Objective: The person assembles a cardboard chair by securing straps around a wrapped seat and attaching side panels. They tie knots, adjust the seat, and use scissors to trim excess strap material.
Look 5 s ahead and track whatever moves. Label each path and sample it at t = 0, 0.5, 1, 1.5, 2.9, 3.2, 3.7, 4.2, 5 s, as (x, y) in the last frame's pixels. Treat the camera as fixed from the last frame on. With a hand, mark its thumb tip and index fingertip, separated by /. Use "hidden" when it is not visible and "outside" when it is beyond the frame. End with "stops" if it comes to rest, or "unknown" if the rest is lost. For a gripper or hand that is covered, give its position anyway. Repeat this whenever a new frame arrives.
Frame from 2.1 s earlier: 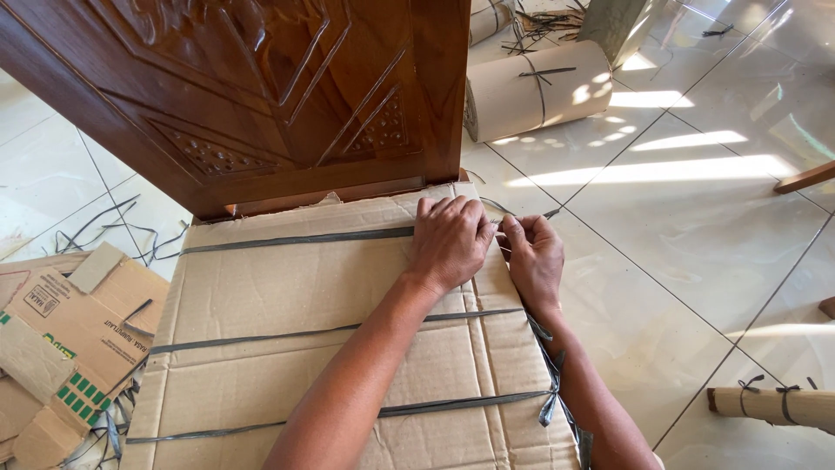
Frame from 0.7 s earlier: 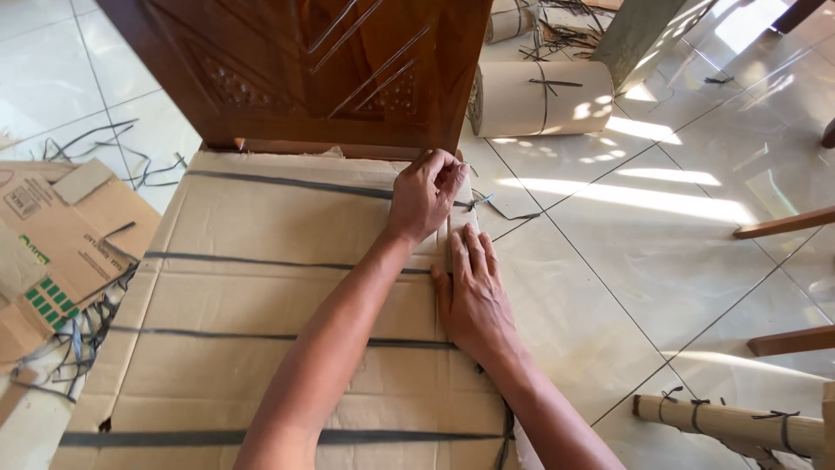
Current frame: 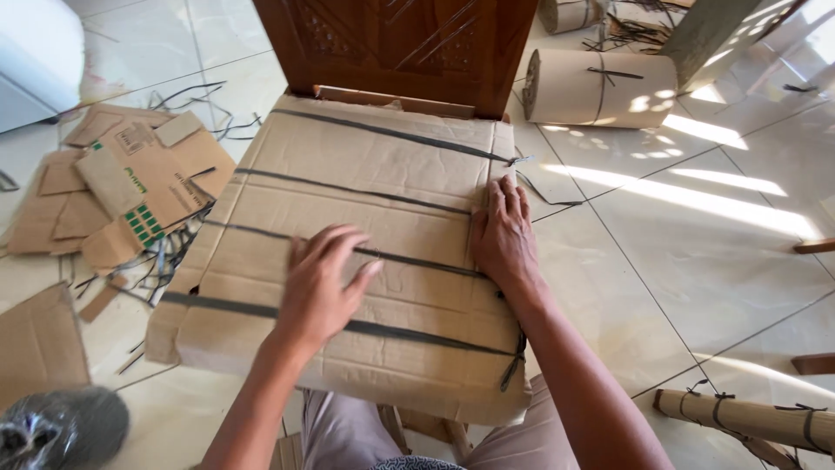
wooden chair with cardboard-wrapped seat: (365, 209) (365, 206) (360, 214) (349, 205) (251, 256) (231, 260) (220, 266) stops
left hand: (377, 266)/(368, 236) (295, 335)/(311, 319) (303, 352)/(303, 321) (273, 436)/(273, 419) (261, 468)/(261, 456) outside outside outside outside
right hand: (475, 212)/(492, 183) (465, 215)/(483, 190) (418, 264)/(408, 244) (296, 378)/(286, 306) (237, 369)/(238, 335) (205, 330)/(218, 291) (206, 340)/(215, 292) (226, 341)/(198, 298) (234, 332)/(210, 294)

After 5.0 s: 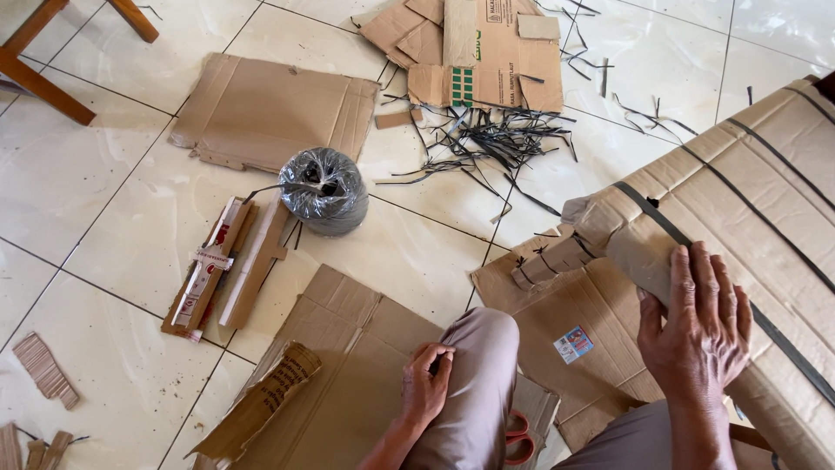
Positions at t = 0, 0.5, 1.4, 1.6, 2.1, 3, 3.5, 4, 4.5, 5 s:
wooden chair with cardboard-wrapped seat: (757, 242) (803, 229) outside outside (821, 220) (811, 219) (813, 220) outside outside outside
left hand: (450, 357)/(453, 353) (529, 321)/(533, 312) (729, 270)/(681, 264) (741, 221)/(676, 214) (698, 248)/(627, 207) (787, 376)/(676, 287) (716, 306)/(647, 234) (722, 259)/(696, 193) (733, 211)/(700, 151) (721, 213)/(682, 159)
right hand: (650, 292)/(681, 250) (631, 293)/(673, 247) outside outside outside/(808, 406) outside outside outside outside outside

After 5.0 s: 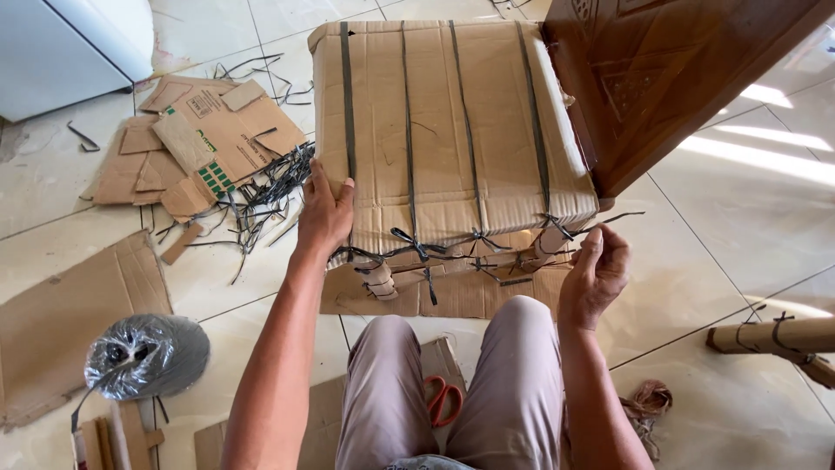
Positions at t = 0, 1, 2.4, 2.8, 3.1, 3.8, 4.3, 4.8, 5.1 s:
wooden chair with cardboard-wrapped seat: (463, 137) (458, 133) (452, 138) (437, 148) (500, 136) stops
left hand: (351, 182)/(315, 164) (361, 193)/(311, 168) (284, 311)/(288, 295) (302, 417)/(290, 402) (295, 436)/(284, 422) outside/(278, 466) (272, 452)/(273, 445) (227, 430)/(192, 461) (221, 416)/(181, 460)
right hand: (598, 233)/(598, 230) (506, 179)/(518, 159) (529, 168)/(527, 157) (513, 199)/(512, 190) (393, 308)/(383, 298) (299, 450)/(282, 418) (300, 413)/(298, 389) (223, 359)/(239, 351) (184, 327)/(194, 330)

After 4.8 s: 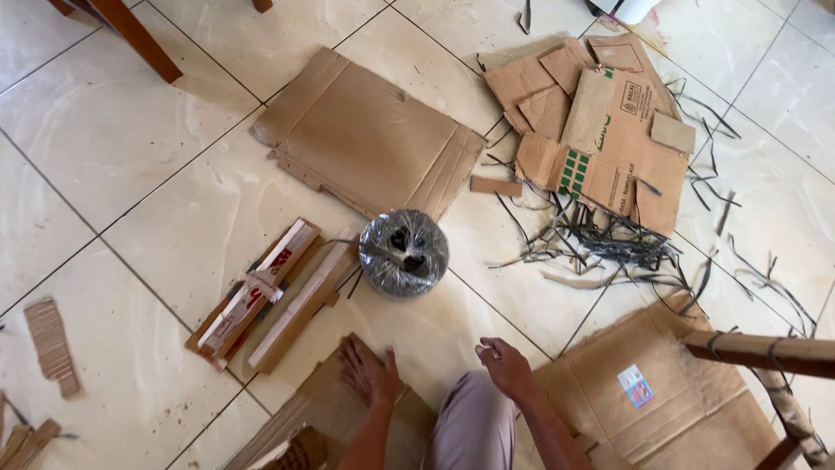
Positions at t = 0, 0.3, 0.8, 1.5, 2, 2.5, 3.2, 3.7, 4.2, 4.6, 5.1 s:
large brown cardboard sheet with torn edge: (368, 140) (368, 140) (369, 135) (391, 135) (442, 203) (438, 279) (458, 326) (455, 276) (496, 256) (475, 283) (678, 360)
left hand: (390, 350)/(351, 336) (399, 338)/(351, 331) (401, 335)/(360, 329) (403, 337)/(358, 333) (397, 337)/(351, 335) (412, 372)/(424, 351) (434, 455)/(442, 448) (400, 450)/(406, 418) (383, 422)/(375, 421) (314, 414)/(321, 399) (481, 430)/(492, 436)
right hand: (480, 350)/(482, 344) (472, 269)/(467, 272) (438, 225)/(443, 232) (468, 214)/(468, 213) (515, 309)/(511, 300) (506, 408)/(495, 396) outside outside outside outside outside

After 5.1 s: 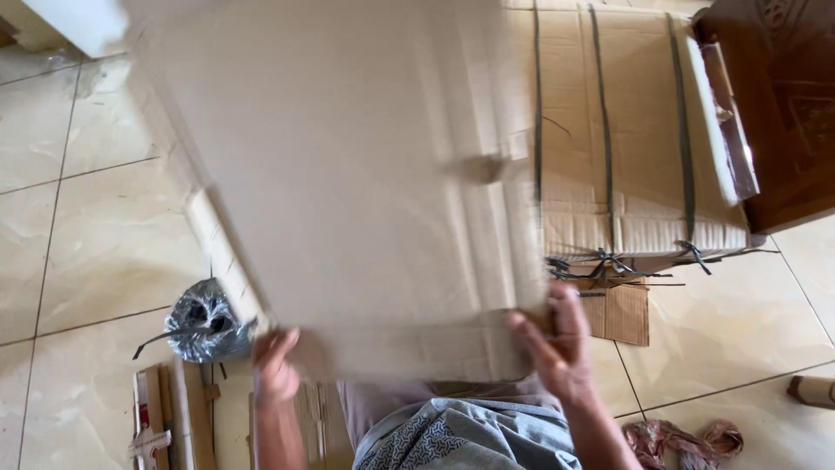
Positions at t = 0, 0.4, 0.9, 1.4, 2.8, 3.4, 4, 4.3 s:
large brown cardboard sheet with torn edge: (352, 183) (674, 141) outside outside outside outside outside outside
left hand: (304, 346)/(300, 342) (473, 183)/(466, 149) (703, 191)/(695, 118) (774, 213)/(778, 125) (752, 226)/(799, 138) (754, 223)/(794, 150) (617, 341)/(622, 334) (486, 336)/(486, 328)
right hand: (514, 318)/(527, 297) (711, 294)/(748, 280) outside (820, 201)/(834, 223) (796, 185)/outside (788, 208)/outside (670, 299)/(688, 297) (523, 332)/(531, 314)

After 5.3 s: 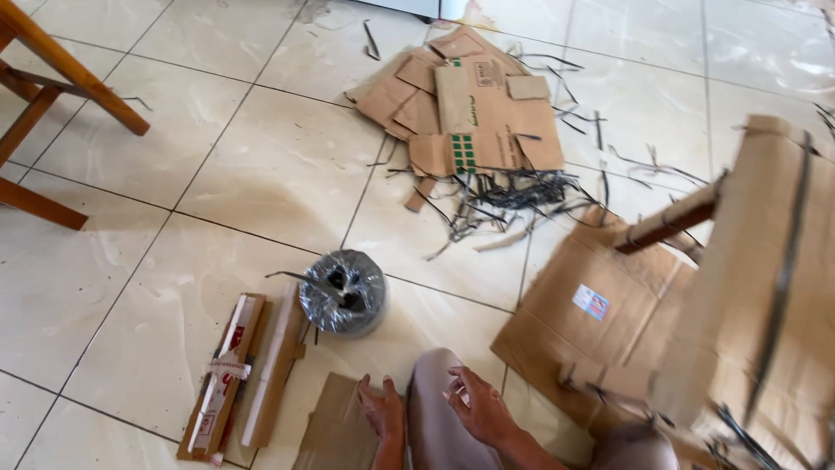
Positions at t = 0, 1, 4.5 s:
pinkish creased cardboard sheet: (381, 98) (381, 98) (411, 436)
left hand: (386, 379)/(367, 377) (433, 311)/(409, 294) unknown
right hand: (449, 396)/(450, 373) (394, 151)/(401, 136) (649, 443)/(610, 431)

